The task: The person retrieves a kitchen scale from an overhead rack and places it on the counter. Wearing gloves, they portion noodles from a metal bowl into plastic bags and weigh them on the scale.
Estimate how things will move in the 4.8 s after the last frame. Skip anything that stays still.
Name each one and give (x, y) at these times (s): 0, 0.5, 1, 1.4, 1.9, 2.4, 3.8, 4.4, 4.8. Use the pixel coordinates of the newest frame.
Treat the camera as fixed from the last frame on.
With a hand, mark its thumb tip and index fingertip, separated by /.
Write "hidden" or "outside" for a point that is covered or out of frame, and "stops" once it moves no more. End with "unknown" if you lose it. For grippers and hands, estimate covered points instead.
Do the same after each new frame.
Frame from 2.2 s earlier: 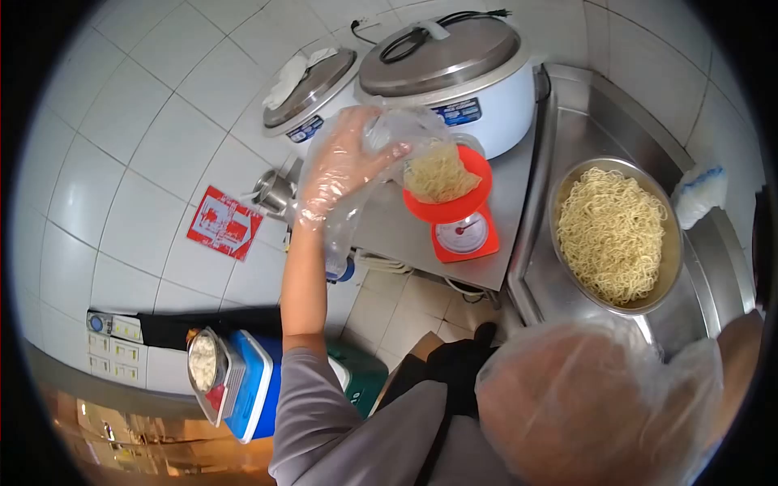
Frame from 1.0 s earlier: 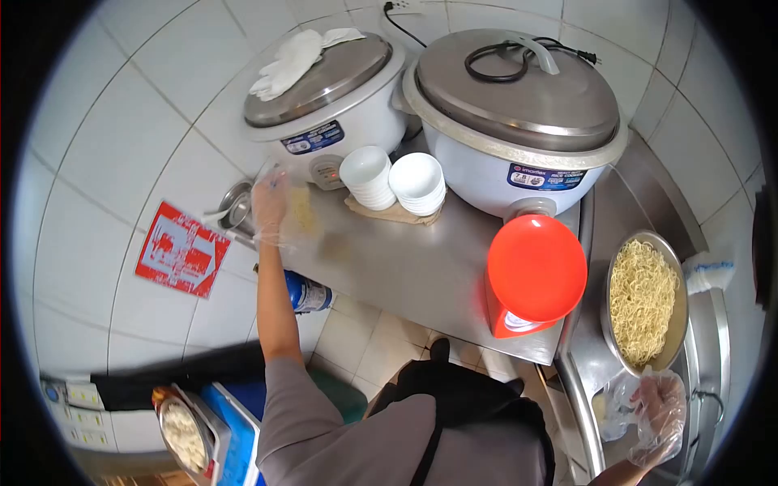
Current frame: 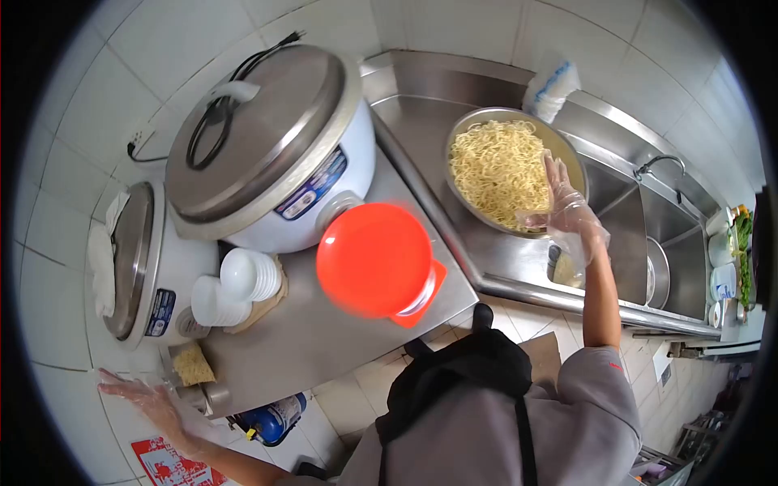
clear plastic bag: hidden hidden (594, 37) (617, 123) (597, 214) (532, 152) (480, 115) (516, 110) (510, 146)
handful of yellow noodles: hidden hidden hidden hidden hidden hidden (537, 113) (526, 151) (509, 164)
left hand: (150, 384)/(101, 385) (487, 288)/(394, 194) (563, 163)/(551, 123) (579, 135)/(583, 121) (589, 207)/(589, 194) (497, 152)/(496, 138) (467, 132)/(453, 116) (523, 152)/(528, 116) (521, 158)/(512, 115)
right hand: (529, 224)/(549, 157) (578, 88)/(585, 84) (617, 23)/(607, 26) (646, 117)/(634, 100) (608, 220)/(605, 218) (571, 172)/(558, 163) (542, 120)/(530, 101) (537, 152)/(519, 140) (500, 144)/(492, 138)

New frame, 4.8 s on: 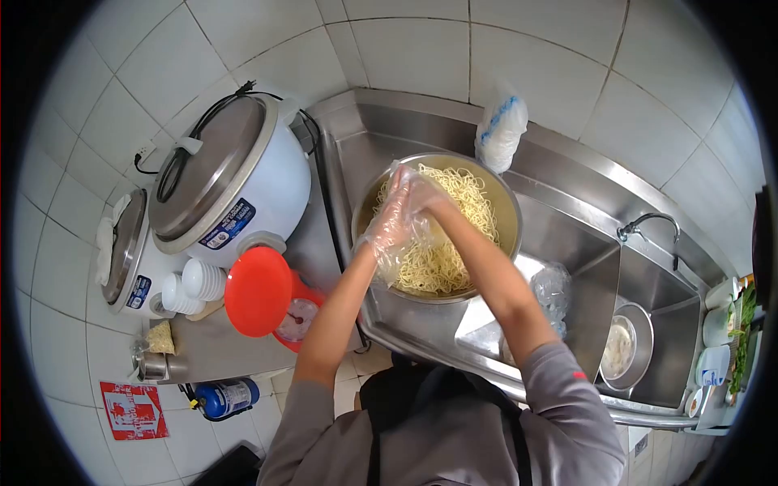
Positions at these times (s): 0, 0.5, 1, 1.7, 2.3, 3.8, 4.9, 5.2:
clear plastic bag: (411, 200) (403, 188) (371, 152) (383, 197) (378, 248) (387, 234) (210, 304) (210, 307)
handful of yellow noodles: (413, 219) (428, 171) (411, 128) (401, 173) (414, 211) (398, 229) (218, 313) (219, 316)
left hand: (417, 215)/(408, 168) (419, 183)/(410, 131) (400, 105)/(372, 65) (385, 173)/(394, 128) (398, 206)/(398, 175) (382, 204)/(370, 169) (177, 311)/(168, 271) (179, 293)/(170, 265)
right hand: (403, 197)/(400, 190) (464, 132)/(460, 124) (426, 211)/(432, 212) (386, 177)/(387, 166) (421, 226)/(433, 185) (392, 184)/(392, 175) (187, 247)/(207, 235) (189, 243)/(219, 231)

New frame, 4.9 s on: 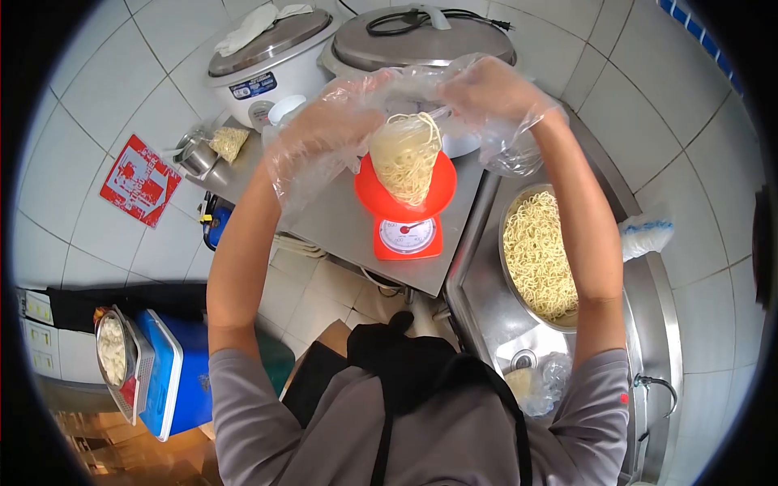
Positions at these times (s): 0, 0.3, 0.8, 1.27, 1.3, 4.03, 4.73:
left hand: (387, 126)/(389, 86) (393, 113)/(388, 83) (377, 117)/(382, 84) (391, 104)/(390, 67) (392, 104)/(389, 65) (422, 73)/(427, 69) (408, 122)/(418, 92)
right hand: (439, 89)/(455, 100) (465, 91)/(486, 111) (441, 146)/(461, 95) outside outside unknown

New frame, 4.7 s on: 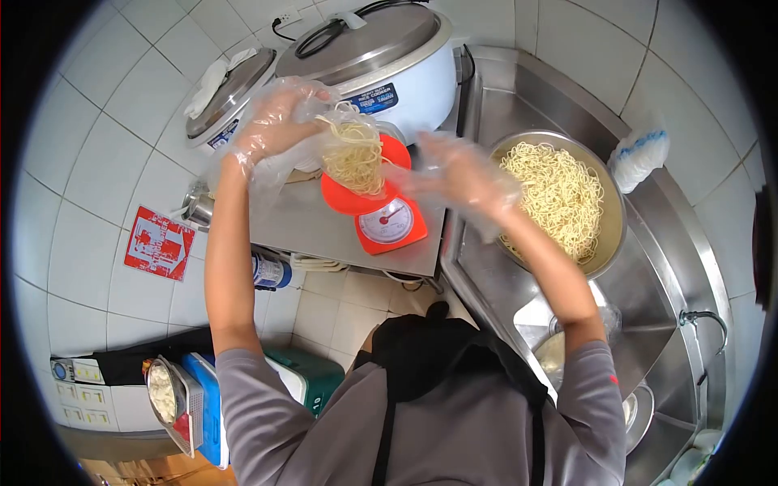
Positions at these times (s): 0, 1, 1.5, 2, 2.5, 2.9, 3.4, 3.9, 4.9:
clear plastic bag: (354, 152) (349, 157) (341, 149) (339, 151) (340, 151) (340, 151) (340, 151) (294, 175) (233, 188)
handful of yellow noodles: (355, 162) (354, 167) (346, 161) (346, 163) (349, 164) (349, 164) (349, 164) (270, 181) hidden
left hand: (322, 125)/(324, 97) (311, 131)/(312, 124) (282, 131)/(294, 109) (281, 126)/(290, 101) (260, 116)/(254, 93) (284, 95)/(270, 61) (281, 152)/(264, 117) (224, 154)/(218, 165) (258, 141)/(247, 121)
right hand: (413, 177)/(429, 148) (339, 119)/(351, 105) (319, 97)/(311, 82) (297, 64)/(298, 52) (276, 33)/(295, 29) (286, 31)/(286, 14) (312, 89)/(346, 68) (208, 138)/(213, 126) (596, 218)/(582, 161)

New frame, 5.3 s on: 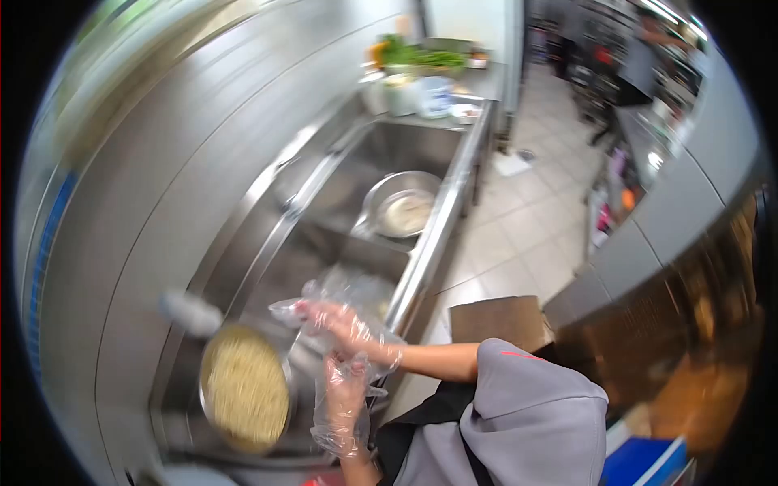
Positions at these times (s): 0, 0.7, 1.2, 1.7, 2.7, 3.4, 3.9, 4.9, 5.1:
clear plastic bag: hidden hidden hidden hidden hidden hidden hidden (154, 356) (198, 403)
left hand: (359, 360)/(344, 349) (549, 157)/(541, 152) (535, 91)/(536, 93) (558, 66)/(565, 70) (621, 84)/(641, 81) (548, 406)/(535, 392) (343, 457)/(351, 443) (184, 390)/(169, 382) (199, 400)/(190, 397)
right hand: (315, 317)/(299, 307) (577, 166)/(570, 168) (535, 118)/(535, 121) (556, 100)/(554, 106) (610, 132)/(612, 135) (532, 325)/(523, 327) (182, 301)/(188, 292) (132, 313)/(135, 315) (210, 388)/(191, 381)

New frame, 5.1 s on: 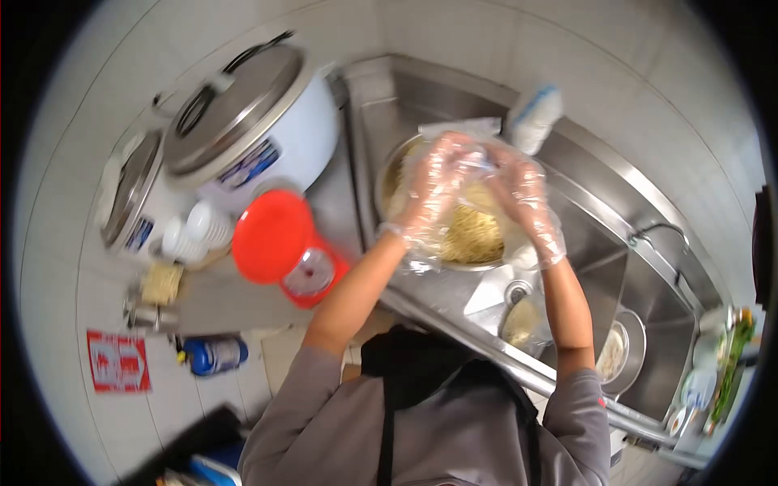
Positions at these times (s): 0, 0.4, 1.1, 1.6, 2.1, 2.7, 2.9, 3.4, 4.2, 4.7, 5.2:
clear plastic bag: (462, 158) (445, 183) (415, 156) (371, 150) (391, 115) (397, 126) (390, 117) (392, 115) (444, 147) (455, 173) (461, 152)
handful of yellow noodles: hidden hidden hidden (457, 154) (487, 99) (472, 142) (479, 73) (456, 142) (456, 173) (454, 186) (457, 169)
left hand: (472, 165)/(475, 152) (407, 182)/(415, 189) (387, 143)/(393, 129) (334, 150)/(348, 127) (353, 117)/(364, 87) (364, 124)/(370, 98) (361, 118)/(364, 94) (356, 117)/(356, 90) (444, 156)/(452, 128) (451, 173)/(468, 128) (454, 147)/(467, 141)
right hand: (484, 176)/(487, 145) (464, 186)/(465, 178) (437, 171)/(441, 171) (465, 154)/(466, 126) (495, 82)/(500, 61) (478, 148)/(470, 114) (492, 80)/(493, 64) (460, 146)/(459, 110) (459, 172)/(457, 166) (441, 166)/(445, 161) (460, 143)/(468, 148)

